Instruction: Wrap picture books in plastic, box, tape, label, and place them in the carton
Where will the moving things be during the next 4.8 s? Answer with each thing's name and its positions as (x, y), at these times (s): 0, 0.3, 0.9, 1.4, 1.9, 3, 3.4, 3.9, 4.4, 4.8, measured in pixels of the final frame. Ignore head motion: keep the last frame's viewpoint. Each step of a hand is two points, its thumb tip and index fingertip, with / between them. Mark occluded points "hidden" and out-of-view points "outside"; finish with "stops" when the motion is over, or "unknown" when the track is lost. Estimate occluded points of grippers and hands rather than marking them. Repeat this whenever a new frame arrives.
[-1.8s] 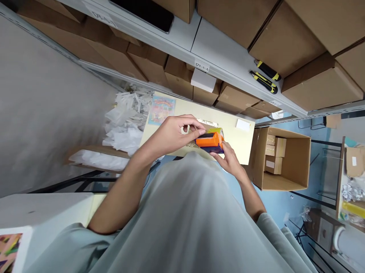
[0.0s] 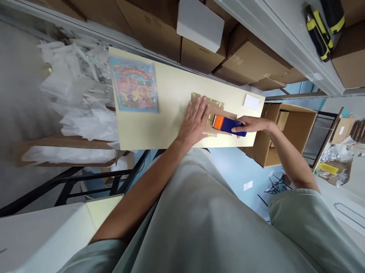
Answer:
orange and blue tape dispenser: (229, 125) (232, 124) (258, 127) (240, 126) (245, 115) outside stops
small cardboard box: (210, 116) (210, 116) (210, 116) (210, 116) (210, 116) (201, 118) (201, 120) (211, 112) (205, 117) (206, 116)
left hand: (217, 131)/(212, 103) (217, 123)/(214, 103) (216, 127)/(206, 102) (217, 130)/(206, 103) (201, 131)/(201, 103) (195, 119)/(185, 115) (193, 118)/(189, 119) (186, 130)/(189, 118) (186, 112)/(185, 103) (183, 119)/(181, 116)
right hand: (230, 133)/(236, 135) (231, 132)/(230, 131) (259, 134)/(259, 134) (238, 133)/(241, 132) (244, 123)/(247, 120) (211, 124)/(223, 115) (222, 120)/(220, 117) (230, 131)/(227, 122) unknown

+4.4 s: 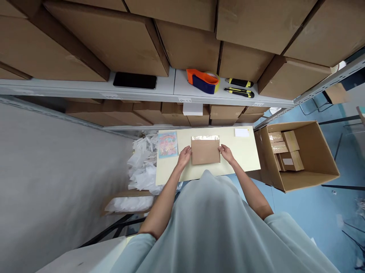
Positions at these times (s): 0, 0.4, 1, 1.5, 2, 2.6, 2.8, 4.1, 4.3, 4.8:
plastic-wrapped picture book: (168, 144) (168, 144) (168, 144) (168, 144) (168, 144) (164, 146) (165, 149) (201, 148) (203, 149) (210, 146)
left hand: (190, 149)/(191, 145) (188, 153)/(189, 152) (199, 157)/(196, 147) (195, 160)/(192, 149) (166, 155)/(164, 151) (158, 152)/(160, 151) (156, 153)/(156, 151) (191, 157)/(191, 149) (192, 158)/(190, 148) (205, 157)/(199, 147)

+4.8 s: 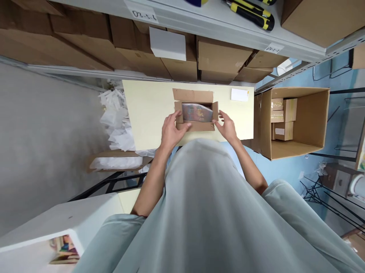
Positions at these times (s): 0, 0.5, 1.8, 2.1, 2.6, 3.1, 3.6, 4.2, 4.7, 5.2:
orange and blue tape dispenser: (195, 2) (195, 2) (195, 2) outside (195, 68) (199, 120) (206, 126) (207, 131) (209, 131) (201, 131)
left hand: (190, 125)/(181, 111) (185, 114)/(170, 94) (169, 52)/(172, 59) outside (179, 88)/(175, 82) (177, 116)/(171, 96) (179, 136)/(186, 132) (163, 143)/(172, 141) (178, 154)/(181, 137) (150, 130)/(160, 132)
right hand: (215, 120)/(217, 109) (207, 114)/(213, 97) (200, 50)/(196, 48) outside (181, 81)/(179, 72) (189, 131)/(188, 124) (201, 141)/(197, 133) (205, 147)/(201, 140) (199, 149)/(198, 142) (191, 149)/(198, 144)

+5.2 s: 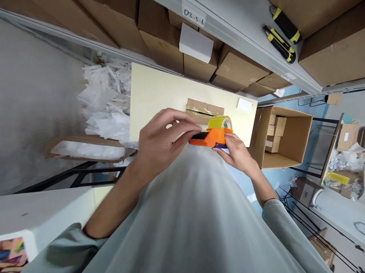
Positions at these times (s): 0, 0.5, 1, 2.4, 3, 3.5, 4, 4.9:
orange and blue tape dispenser: (214, 134) (220, 127) (214, 116) (240, 121) (230, 120) (225, 117) (225, 120) hidden
small cardboard box: (204, 113) (204, 113) (204, 113) (204, 113) (204, 113) (199, 120) (198, 112) (200, 112)
left hand: (194, 128)/(201, 131) (174, 107)/(174, 107) (177, 109)/(177, 110) (194, 107)/(183, 109) (190, 110)/(184, 110) (183, 118)/(179, 117) (181, 119)/(179, 119) (182, 124)/(179, 119)
right hand: (212, 150)/(216, 147) (220, 132)/(228, 137) (212, 119)/(223, 125) (240, 126)/(244, 128) (226, 124)/(227, 124) (225, 115)/(219, 122) (220, 122)/(219, 125) unknown

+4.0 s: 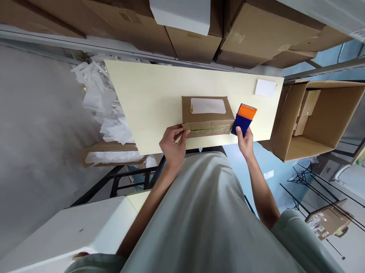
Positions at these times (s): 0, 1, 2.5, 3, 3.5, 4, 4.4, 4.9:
orange and blue tape dispenser: (243, 121) hidden (226, 165) (239, 150) (239, 141) (238, 139) stops
small cardboard box: (207, 116) (211, 110) stops
left hand: (188, 130)/(185, 130) (190, 133)/(186, 126) (175, 158)/(175, 159) (179, 140)/(177, 141) (180, 132)/(179, 133) (182, 129)/(182, 129) (183, 127)/(184, 127) (183, 126)/(183, 124)

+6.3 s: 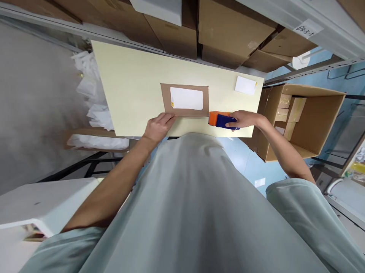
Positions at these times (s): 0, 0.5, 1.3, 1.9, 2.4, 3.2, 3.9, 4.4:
orange and blue tape dispenser: (224, 121) (237, 114) (236, 108) hidden hidden hidden hidden hidden
left hand: (170, 120)/(179, 118) (174, 119)/(181, 118) (176, 118)/(181, 118) outside (152, 102)/(146, 90) (165, 111)/(167, 112) (164, 116)/(161, 111) (164, 115)/(162, 112)
right hand: (224, 128)/(229, 128) (238, 121)/(242, 120) (227, 114)/(230, 111) outside (216, 51)/(217, 24) (216, 105)/(215, 108) (216, 109)/(215, 108) (210, 113)/(208, 110)

